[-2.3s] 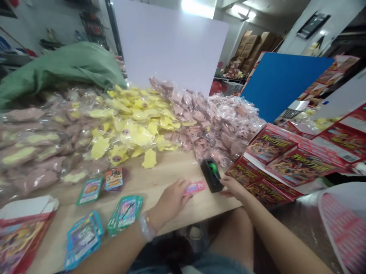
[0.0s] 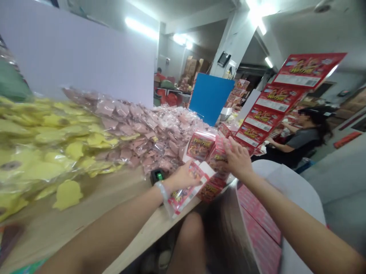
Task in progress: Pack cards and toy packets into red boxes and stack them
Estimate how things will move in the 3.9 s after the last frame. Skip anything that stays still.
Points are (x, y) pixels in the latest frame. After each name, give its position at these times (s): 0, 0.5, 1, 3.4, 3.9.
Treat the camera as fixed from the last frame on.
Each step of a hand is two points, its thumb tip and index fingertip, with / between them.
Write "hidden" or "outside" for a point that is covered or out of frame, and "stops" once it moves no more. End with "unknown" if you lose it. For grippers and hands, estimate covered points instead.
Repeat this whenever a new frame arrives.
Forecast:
red printed toy box: (220, 155) (219, 165) stops
red printed toy box: (188, 189) (173, 245) outside (140, 213) (119, 233)
left hand: (201, 179)/(196, 162) (167, 235)/(159, 209) outside/(122, 267) (117, 223)/(126, 212) outside
right hand: (219, 158)/(225, 140) (190, 221)/(176, 214) (128, 273)/outside (144, 213)/(146, 223) (109, 228)/(120, 220)

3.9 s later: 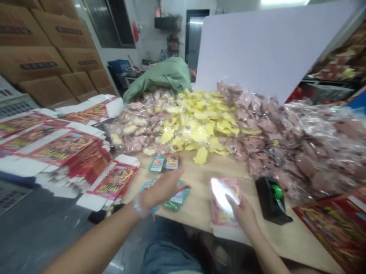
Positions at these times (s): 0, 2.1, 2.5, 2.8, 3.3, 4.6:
red printed toy box: (226, 205) (230, 204) (239, 186) (242, 195) (247, 211) (250, 273)
yellow toy packet: (201, 155) (211, 155) (256, 206) hidden hidden hidden
small bunch of trading cards: hidden (220, 159) (282, 219) (268, 207) hidden hidden
left hand: (188, 188)/(189, 172) (227, 209)/(244, 209) (237, 205)/(249, 178) (242, 211)/(253, 187) (254, 237)/(251, 191) (245, 263)/(223, 204)
right hand: (234, 200)/(237, 200) (224, 157)/(222, 158) (295, 218)/(287, 216) (274, 201)/(266, 201) (264, 197)/(251, 195) (255, 248)/(243, 240)

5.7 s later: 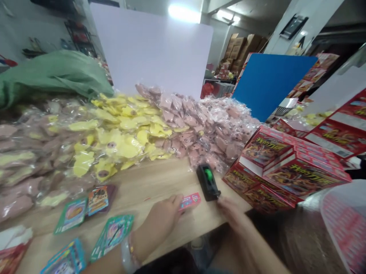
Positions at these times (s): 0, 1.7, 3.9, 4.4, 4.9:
red printed toy box: (189, 202) (319, 175) (308, 188) stops
red printed toy box: (11, 251) (238, 187) (209, 257) (208, 252) (187, 254)
left hand: (181, 209)/(183, 201) (268, 209)/(269, 183) unknown
right hand: (219, 193)/(221, 198) (319, 172)/(338, 171) (210, 242)/(208, 229) (209, 246)/(207, 230) (198, 224)/(187, 224)

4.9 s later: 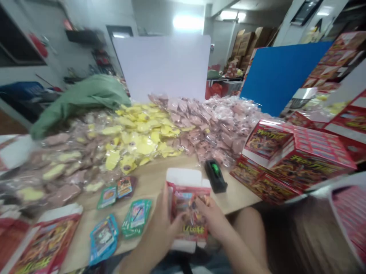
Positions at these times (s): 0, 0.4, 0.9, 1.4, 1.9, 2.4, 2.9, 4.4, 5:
red printed toy box: (189, 211) (204, 221) (190, 239) (197, 249) (198, 255) (191, 180) (197, 177) (162, 185) (173, 194)
small bunch of trading cards: hidden hidden hidden hidden hidden hidden hidden (109, 189) (177, 168)
left hand: (180, 205)/(168, 182) (190, 212)/(194, 193) (177, 208)/(178, 199) (177, 226)/(174, 208) (175, 235)/(173, 209) (177, 194)/(185, 184) (189, 182)/(198, 173) (99, 197)/(104, 196) (169, 194)/(171, 180)
right hand: (199, 197)/(192, 199) (219, 188)/(196, 195) (194, 195)/(184, 197) (183, 209)/(175, 208) (178, 230)/(166, 224) (224, 179)/(226, 180) unknown

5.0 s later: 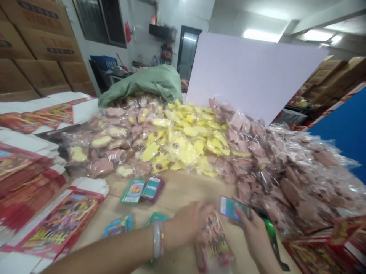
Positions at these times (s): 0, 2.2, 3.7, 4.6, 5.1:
red printed toy box: (214, 242) outside outside outside outside
left hand: (210, 240)/(216, 218) outside outside outside outside
right hand: (231, 204)/(228, 203) outside outside outside outside

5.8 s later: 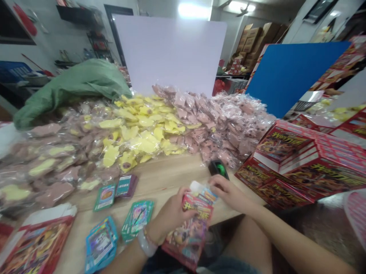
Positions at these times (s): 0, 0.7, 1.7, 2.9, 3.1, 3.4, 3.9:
red printed toy box: hidden (353, 174) (360, 162) (285, 254) (276, 267) outside outside
red printed toy box: (189, 228) (180, 197) stops
small bunch of trading cards: (207, 196) (194, 182) stops
left hand: (192, 211)/(190, 191) (313, 193)/(297, 156) (356, 173)/(298, 143) (263, 273)/(266, 220) outside/(263, 235) outside/(263, 253) outside/(263, 255)
right hand: (210, 185)/(210, 189) outside (316, 191)/(335, 175) (286, 266)/(267, 231) outside/(264, 247) outside/(266, 269) outside/(267, 267)

